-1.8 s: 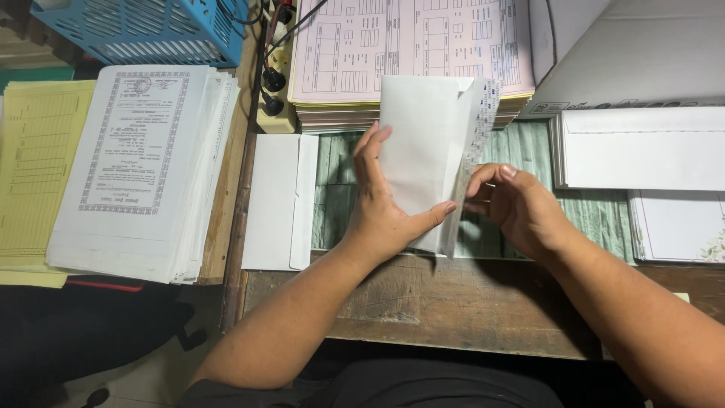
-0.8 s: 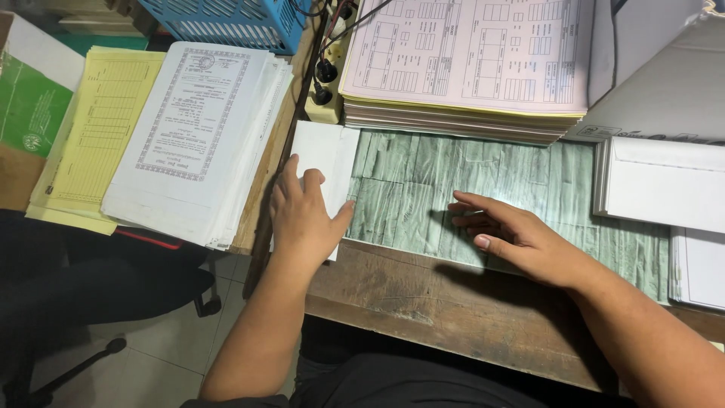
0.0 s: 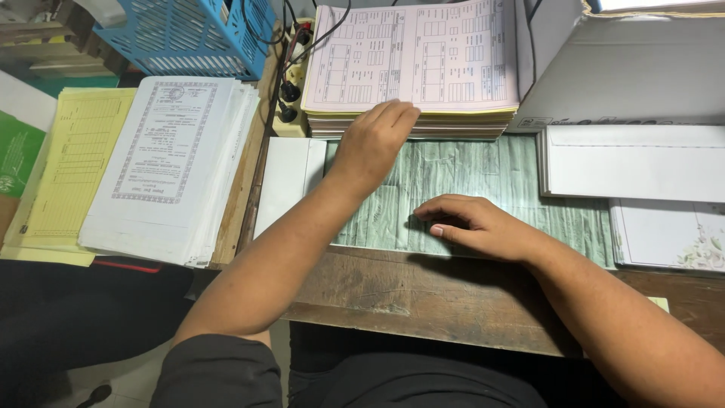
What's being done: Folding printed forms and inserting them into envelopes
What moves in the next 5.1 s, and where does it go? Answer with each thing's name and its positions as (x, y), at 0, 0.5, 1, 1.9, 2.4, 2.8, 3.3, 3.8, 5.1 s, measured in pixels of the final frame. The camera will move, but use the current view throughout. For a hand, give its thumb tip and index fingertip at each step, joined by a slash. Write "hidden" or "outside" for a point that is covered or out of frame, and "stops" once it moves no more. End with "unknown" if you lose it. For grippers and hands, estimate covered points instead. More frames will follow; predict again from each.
pink printed form: (411, 57) (413, 60) (410, 64) (423, 177) (430, 198) (436, 212) (419, 205) (404, 201) (402, 203)
left hand: (404, 125)/(414, 113) (408, 113)/(413, 117) (405, 118)/(405, 120) (424, 171)/(424, 180) (422, 220)/(421, 188) (431, 248)/(440, 204) (424, 235)/(432, 191) (413, 218)/(418, 176) (424, 242)/(422, 182)
right hand: (429, 226)/(415, 214) (429, 229)/(415, 218) (430, 230)/(417, 220) (524, 182)/(524, 174) (502, 170)/(510, 146) (494, 183)/(533, 120) (492, 192)/(482, 166) (463, 225)/(455, 203) (445, 231)/(439, 209)

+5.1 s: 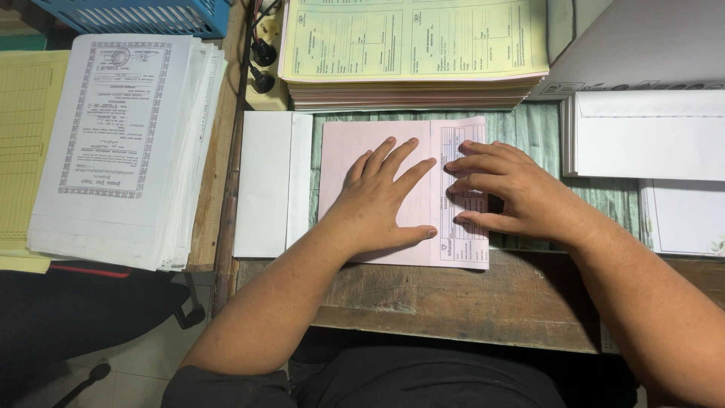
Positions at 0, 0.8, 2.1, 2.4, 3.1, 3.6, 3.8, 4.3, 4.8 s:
right hand: (455, 221)/(449, 194) (452, 224)/(447, 194) (457, 199)/(457, 150) (459, 193)/(466, 138) (473, 308)/(483, 246) (452, 216)/(449, 149) (448, 194)/(467, 128) (425, 226)/(444, 152) (450, 188)/(479, 121)

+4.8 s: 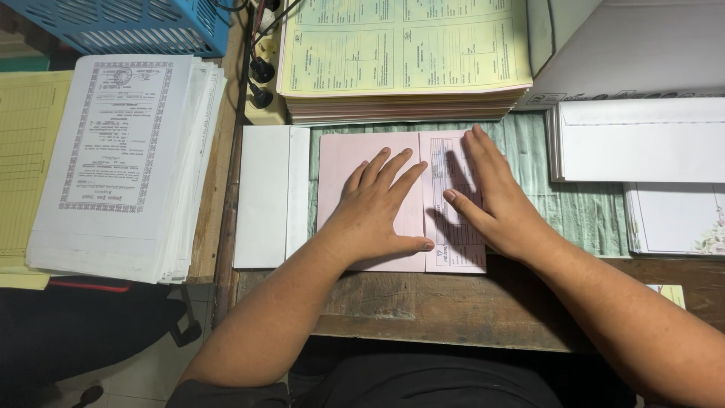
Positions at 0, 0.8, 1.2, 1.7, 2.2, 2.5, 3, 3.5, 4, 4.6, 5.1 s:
pink printed form: (402, 202) (434, 190) (433, 202) (411, 228) (412, 212) (415, 201) (427, 193) (428, 193) (419, 199) stops
left hand: (432, 250)/(422, 166) (384, 254)/(323, 135) (420, 260)/(418, 179) (423, 213)/(414, 143) (432, 222)/(418, 157) (428, 229)/(426, 169) (424, 240)/(428, 177) (419, 230)/(406, 165) (418, 226)/(418, 168) (422, 228)/(418, 168) (426, 229)/(420, 168)
right hand: (443, 194)/(468, 130) (489, 216)/(484, 205) (467, 228)/(470, 225) (437, 281)/(450, 284) (475, 230)/(457, 221) (477, 209)/(466, 202) (477, 186)/(480, 163) (462, 196)/(452, 179) (440, 219)/(444, 189) (464, 229)/(461, 176) (469, 231)/(465, 177)

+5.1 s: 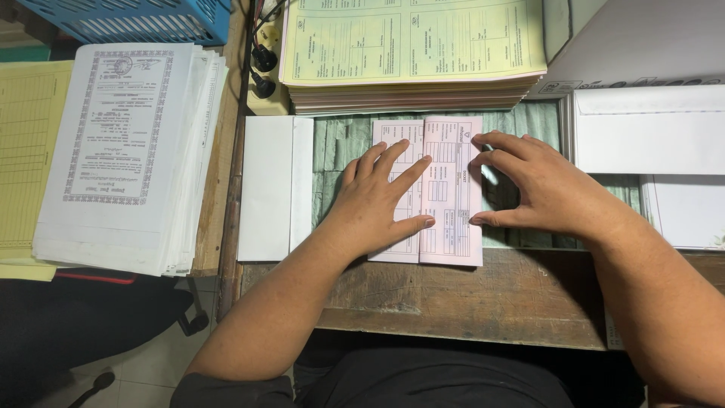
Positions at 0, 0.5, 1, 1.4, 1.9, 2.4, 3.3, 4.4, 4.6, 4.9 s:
left hand: (432, 222)/(427, 159) (433, 223)/(429, 159) (433, 223)/(429, 159) (434, 223)/(429, 159) (435, 223)/(430, 159) (434, 224)/(430, 160) (434, 225)/(427, 161) (436, 243)/(427, 155) (436, 248)/(424, 151) (440, 247)/(427, 139)
right hand: (476, 225)/(473, 169) (480, 228)/(474, 168) (480, 228)/(474, 169) (479, 228)/(472, 168) (479, 228)/(472, 170) (478, 230)/(472, 156) (470, 176)/(477, 127) (459, 239)/(464, 140) (444, 222)/(447, 152) (447, 203)/(453, 140)

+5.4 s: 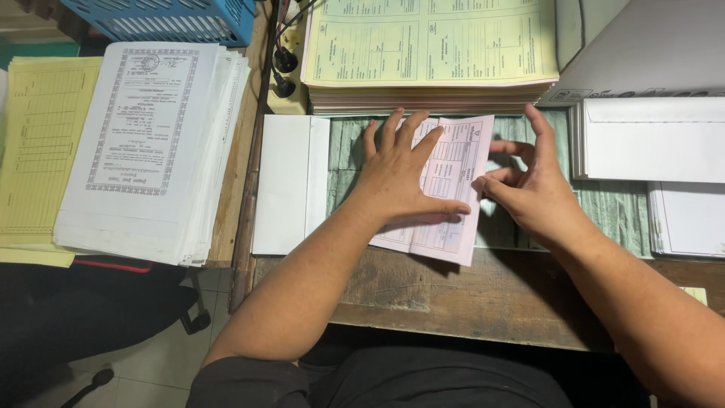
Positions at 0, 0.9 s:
right hand: (484, 184)/(537, 109) (488, 196)/(502, 137)

